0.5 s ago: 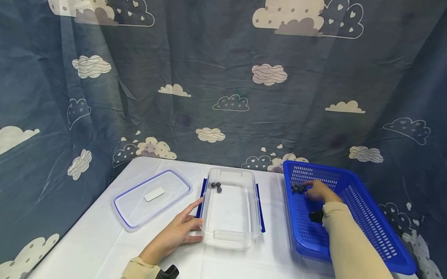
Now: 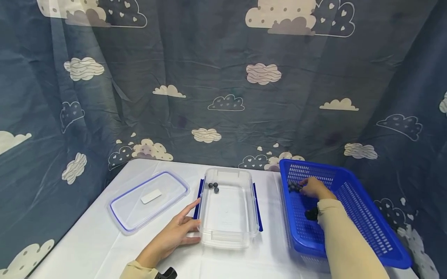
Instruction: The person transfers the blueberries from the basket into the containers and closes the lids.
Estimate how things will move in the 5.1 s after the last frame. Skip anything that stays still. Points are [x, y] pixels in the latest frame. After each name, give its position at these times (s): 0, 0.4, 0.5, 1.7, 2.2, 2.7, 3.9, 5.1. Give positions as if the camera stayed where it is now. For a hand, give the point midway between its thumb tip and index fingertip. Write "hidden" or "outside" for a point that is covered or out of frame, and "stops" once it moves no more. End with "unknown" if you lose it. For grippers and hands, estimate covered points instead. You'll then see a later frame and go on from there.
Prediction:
blueberry: [299, 187] [298, 186] [297, 185] [283, 164] [266, 160] [254, 161] [231, 177] [225, 186]

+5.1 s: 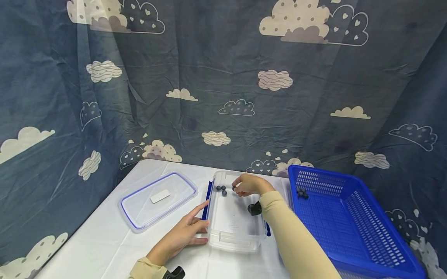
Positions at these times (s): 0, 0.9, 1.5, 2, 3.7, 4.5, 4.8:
right hand: [240, 188] [240, 183] [247, 177] [259, 170] [313, 190] [312, 194] [314, 195]

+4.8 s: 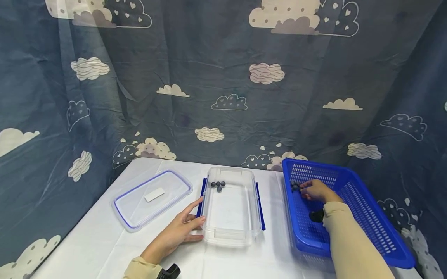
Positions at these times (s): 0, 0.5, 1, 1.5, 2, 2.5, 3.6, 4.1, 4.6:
blueberry: [300, 190] [301, 190] [301, 187] [297, 184] [291, 174] [287, 169] [264, 164] [244, 169] [229, 181]
right hand: [308, 189] [309, 191] [309, 188] [304, 184] [296, 176] [292, 169] [269, 164] [251, 168] [235, 180]

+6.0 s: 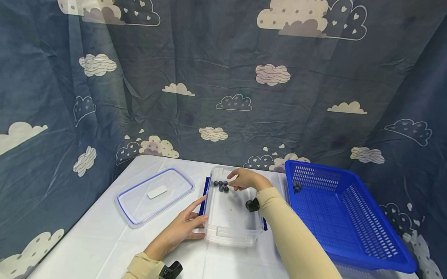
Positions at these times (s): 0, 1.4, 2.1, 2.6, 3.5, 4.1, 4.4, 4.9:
right hand: [235, 182] [268, 165] [289, 166] [298, 169] [299, 186] [300, 190] stops

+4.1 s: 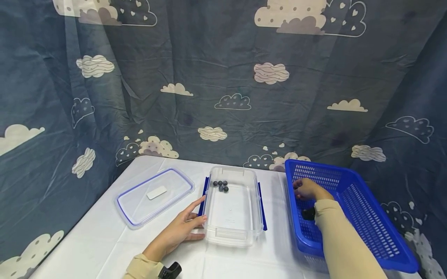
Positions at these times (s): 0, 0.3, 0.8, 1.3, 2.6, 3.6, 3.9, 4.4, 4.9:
blueberry: hidden [295, 188] [296, 188] [297, 188] [292, 168] [261, 164] [248, 169] [235, 179] [233, 186]
right hand: [300, 189] [299, 190] [301, 192] [305, 191] [297, 169] [266, 166] [254, 170] [242, 181] [238, 188]

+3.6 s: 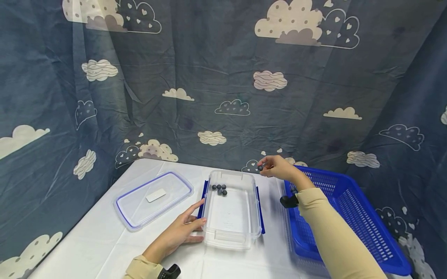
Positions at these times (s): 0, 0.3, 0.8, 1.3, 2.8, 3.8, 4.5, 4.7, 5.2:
blueberry: [260, 167] [247, 172] [235, 182] [232, 189] stops
right hand: [264, 170] [253, 174] [240, 184] [236, 191] [244, 173] [289, 166] [303, 184] [303, 188] [300, 190]

